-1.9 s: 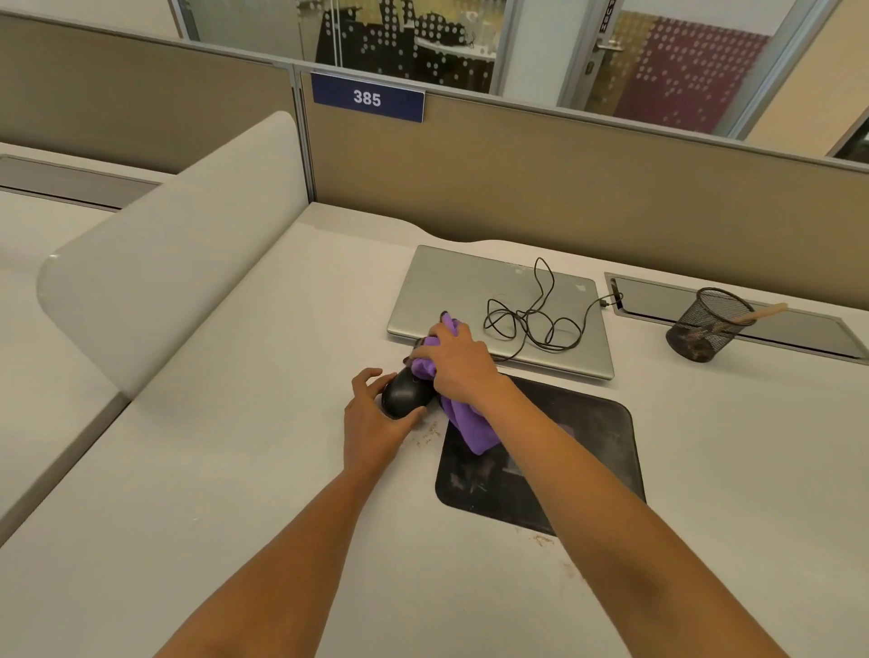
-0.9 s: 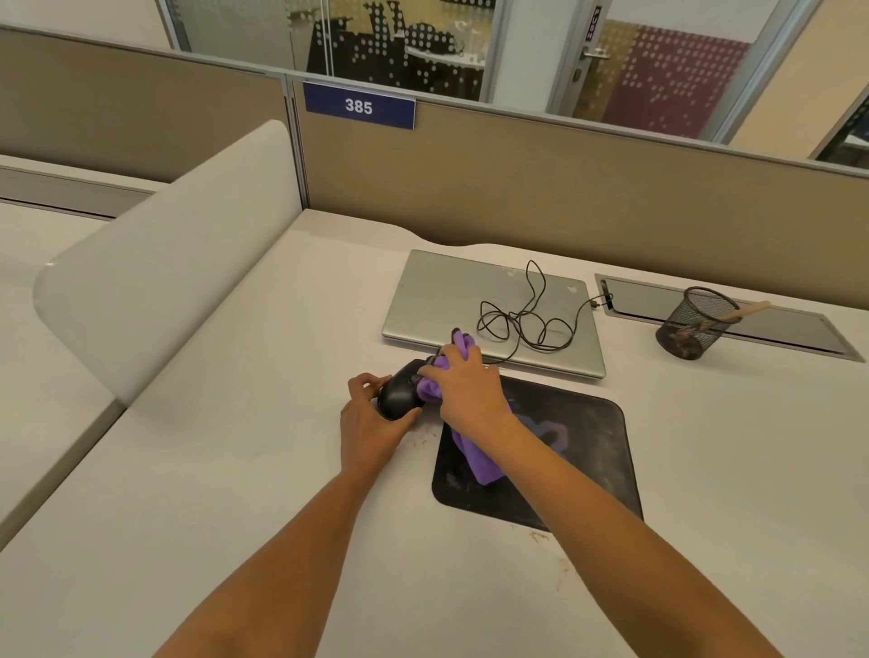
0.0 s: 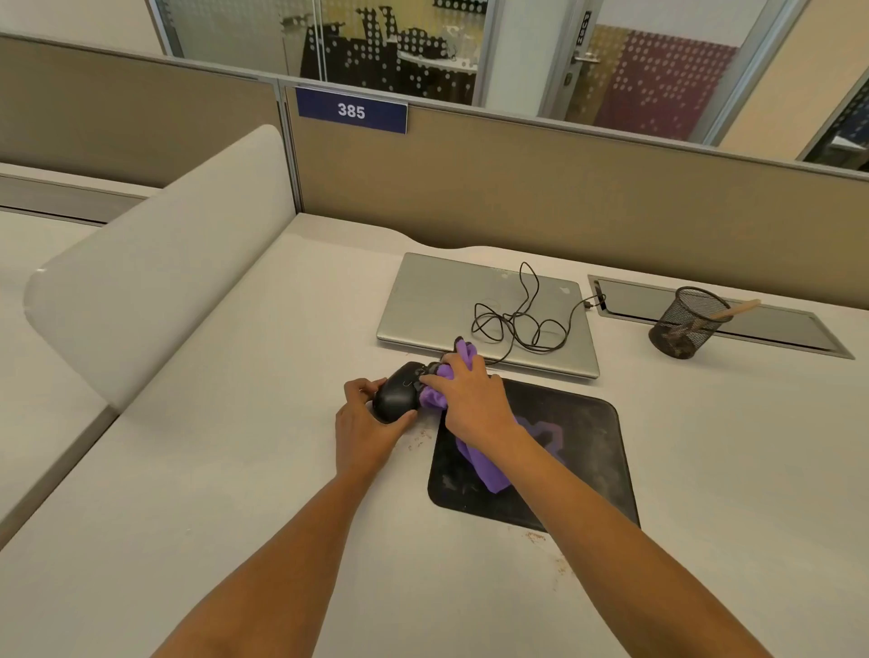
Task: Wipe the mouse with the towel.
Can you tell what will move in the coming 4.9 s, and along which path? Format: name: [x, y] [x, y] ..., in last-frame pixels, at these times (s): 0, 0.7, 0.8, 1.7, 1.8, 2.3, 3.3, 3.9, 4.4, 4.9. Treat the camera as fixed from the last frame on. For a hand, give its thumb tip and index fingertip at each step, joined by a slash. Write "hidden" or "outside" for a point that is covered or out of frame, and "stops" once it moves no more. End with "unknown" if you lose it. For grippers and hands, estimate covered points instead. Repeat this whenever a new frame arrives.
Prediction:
black wired mouse: [401, 391] [399, 391] [400, 391] [401, 392] [401, 392] [403, 391] [395, 391] [385, 394] [401, 392] [422, 389]
purple towel with black trim: [466, 423] [465, 417] [466, 419] [472, 414] [479, 414] [479, 404] [452, 426] [429, 407] [474, 425] [584, 422]
left hand: [417, 413]/[377, 387] [416, 414]/[378, 390] [416, 413]/[377, 391] [416, 413]/[378, 394] [416, 413]/[378, 394] [415, 412]/[378, 393] [416, 416]/[380, 395] [416, 419]/[374, 394] [418, 417]/[379, 395] [439, 398]/[417, 371]
right hand: [443, 407]/[422, 375] [443, 397]/[424, 364] [448, 391]/[433, 362] [453, 387]/[433, 361] [457, 389]/[431, 364] [453, 384]/[441, 357] [433, 416]/[395, 394] [415, 411]/[384, 385] [455, 403]/[428, 372] [588, 371]/[600, 335]

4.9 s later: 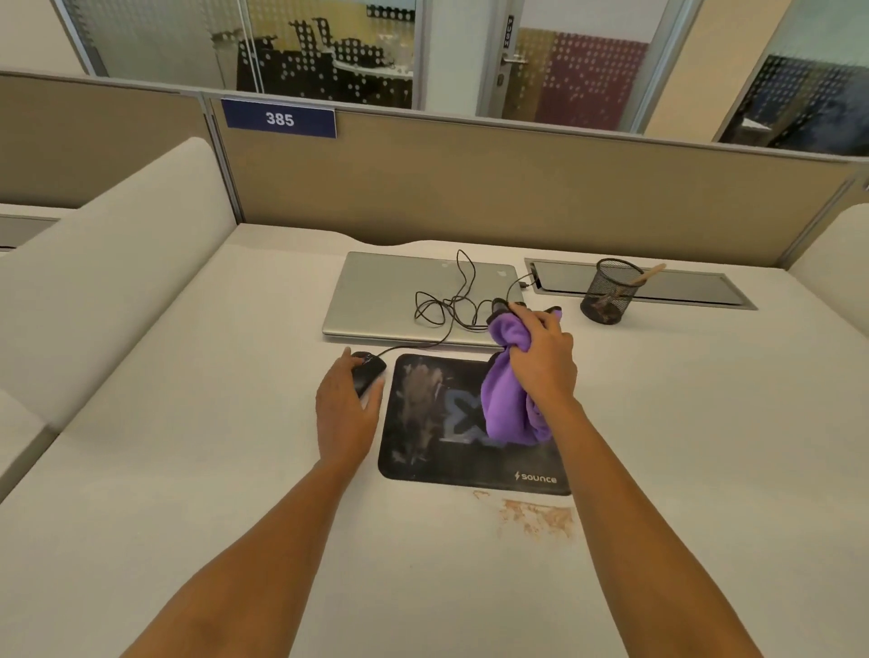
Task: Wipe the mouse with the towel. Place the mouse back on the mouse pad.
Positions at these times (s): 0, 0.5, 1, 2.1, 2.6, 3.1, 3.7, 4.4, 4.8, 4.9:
black wired mouse: [367, 373] [355, 382] [355, 382] [362, 377] [353, 380] [392, 369] [459, 383] [471, 403] stops
purple towel with black trim: [513, 383] [645, 425] [688, 467] [707, 467] stops
left hand: [383, 379]/[360, 356] [423, 399]/[413, 386] [448, 415]/[438, 404] [328, 347]/[334, 354] [309, 343]/[337, 354] [348, 339]/[372, 348] [424, 351]/[446, 363] [445, 363]/[458, 374] [450, 368]/[459, 374] [451, 369]/[462, 377]
right hand: [517, 339]/[525, 305] [644, 392]/[645, 355] [647, 419]/[680, 390] [396, 349]/[396, 360] [370, 366]/[381, 363] [403, 355]/[419, 342] [478, 371]/[485, 358] [492, 383]/[502, 370] stops

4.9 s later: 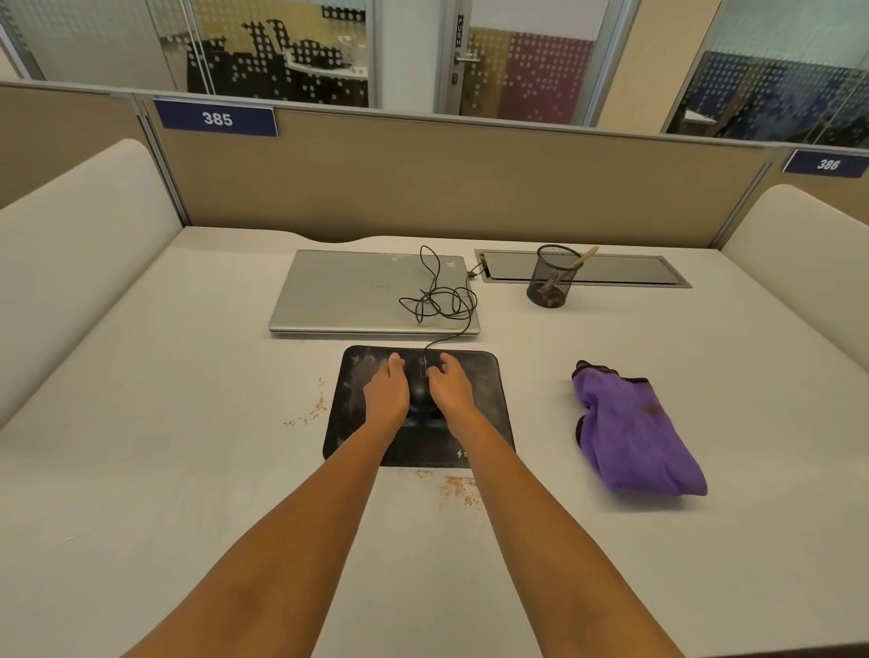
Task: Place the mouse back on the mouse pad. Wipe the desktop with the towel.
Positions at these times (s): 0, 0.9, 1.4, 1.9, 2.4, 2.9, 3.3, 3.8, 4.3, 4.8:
black wired mouse: [418, 388] [423, 386] [437, 380] [492, 374] [500, 372] stops
purple towel with black trim: [633, 433] [633, 433] [633, 433] [633, 433] [633, 433] [636, 429] [644, 458] [615, 531] [571, 499] [527, 516]
black mouse pad: [421, 406] [426, 407] [440, 400] [496, 395] [500, 394] stops
left hand: [391, 355]/[405, 363] [345, 379]/[331, 372] [357, 360]/[353, 350] [421, 357]/[412, 348] [426, 366]/[414, 352] [436, 388]/[429, 378] [418, 423]/[408, 401] [379, 511]/[370, 473] [369, 512]/[363, 475] [368, 508]/[362, 470]
right hand: [433, 369]/[445, 354] [508, 387]/[510, 385] [519, 373]/[516, 367] [577, 369]/[576, 366] [595, 351]/[589, 342] [607, 392]/[638, 377] [613, 435]/[652, 411] [587, 507]/[618, 474] [573, 469]/[579, 444] [519, 479]/[507, 447]

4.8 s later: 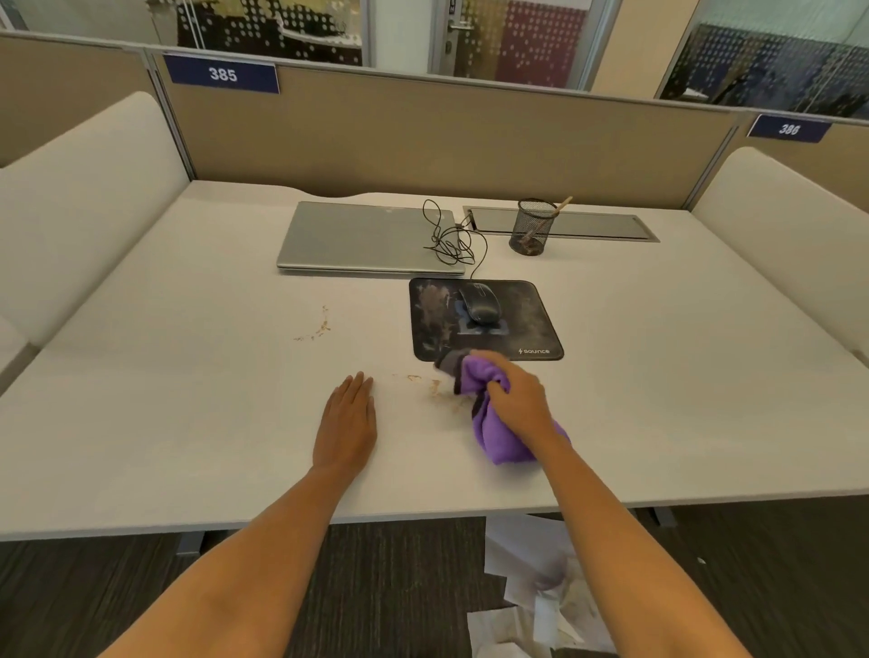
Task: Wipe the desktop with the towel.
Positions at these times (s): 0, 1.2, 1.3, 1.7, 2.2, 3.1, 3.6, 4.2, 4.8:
purple towel with black trim: [500, 410] [344, 294] [340, 296] [338, 313] [364, 350] [341, 359] [399, 401] [485, 422] [622, 481]
left hand: [368, 398]/[362, 373] [257, 337]/[260, 319] [252, 334]/[256, 316] [253, 334]/[257, 314] [249, 348]/[255, 334] [253, 317]/[263, 309] [302, 382]/[304, 361] [375, 426]/[373, 398] [472, 446]/[467, 415]
right hand: [493, 376]/[483, 353] [339, 267]/[323, 251] [332, 275]/[311, 261] [322, 300]/[301, 291] [353, 324]/[328, 316] [278, 358]/[280, 330] [344, 393]/[349, 360] [436, 417]/[445, 378] [583, 473]/[590, 423]

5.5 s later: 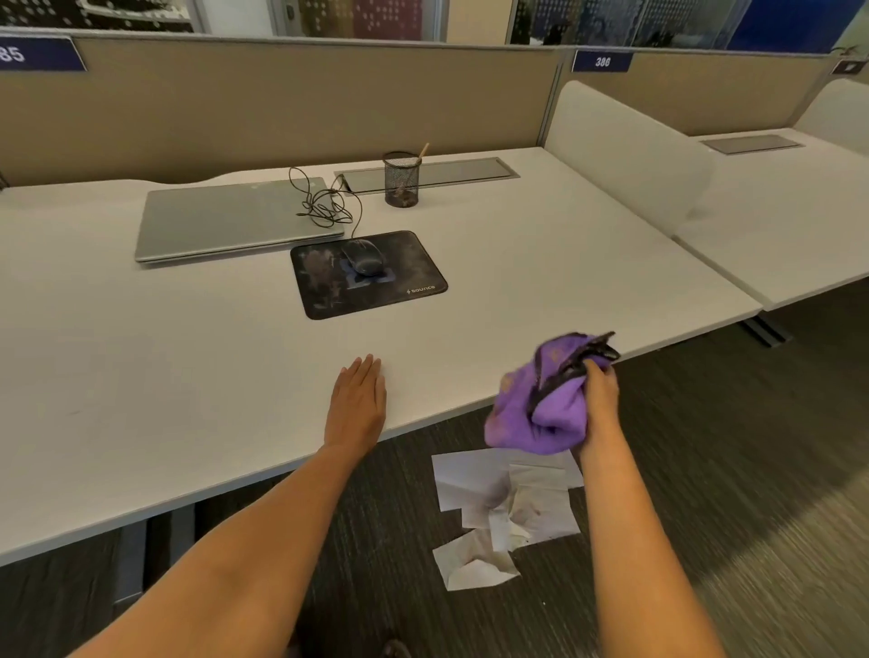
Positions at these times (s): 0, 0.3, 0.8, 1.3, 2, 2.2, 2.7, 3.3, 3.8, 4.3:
purple towel with black trim: [549, 393] [483, 378] [427, 390] [554, 387] [380, 399] [360, 401] [19, 496] [245, 384] [396, 364] [522, 380]
left hand: [378, 379]/[371, 355] [374, 379]/[366, 354] [363, 371]/[358, 349] [364, 376]/[357, 356] [244, 392]/[241, 370] [178, 393]/[180, 369] [43, 350]/[58, 325] [119, 388]/[128, 367] [283, 394]/[280, 373] [370, 393]/[361, 371]
right hand: [573, 358]/[563, 352] [519, 330]/[530, 321] [390, 390]/[386, 350] [549, 371]/[553, 347] [352, 384]/[350, 353] [312, 399]/[307, 363] outside [212, 377]/[211, 339] [367, 355]/[372, 321] [503, 365]/[509, 338]

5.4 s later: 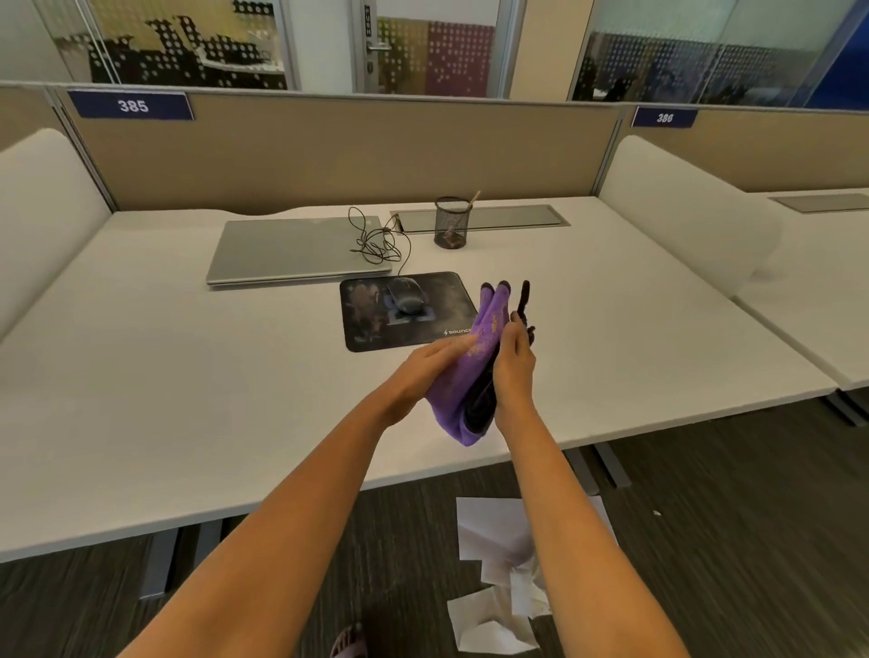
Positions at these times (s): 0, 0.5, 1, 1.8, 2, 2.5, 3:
purple towel with black trim: [479, 366] [434, 294] [418, 257] [517, 276] [513, 268] [503, 278] [501, 273]
left hand: [476, 337]/[486, 338] [401, 273]/[417, 259] [408, 211]/[434, 195] [480, 252]/[471, 251] [477, 244]/[460, 235] [489, 265]/[471, 249] [489, 262]/[470, 246]
right hand: [504, 322]/[506, 313] [468, 301]/[508, 290] [450, 234]/[459, 235] [533, 250]/[539, 254] [532, 239]/[548, 232] [505, 264]/[509, 248] [503, 260]/[509, 244]

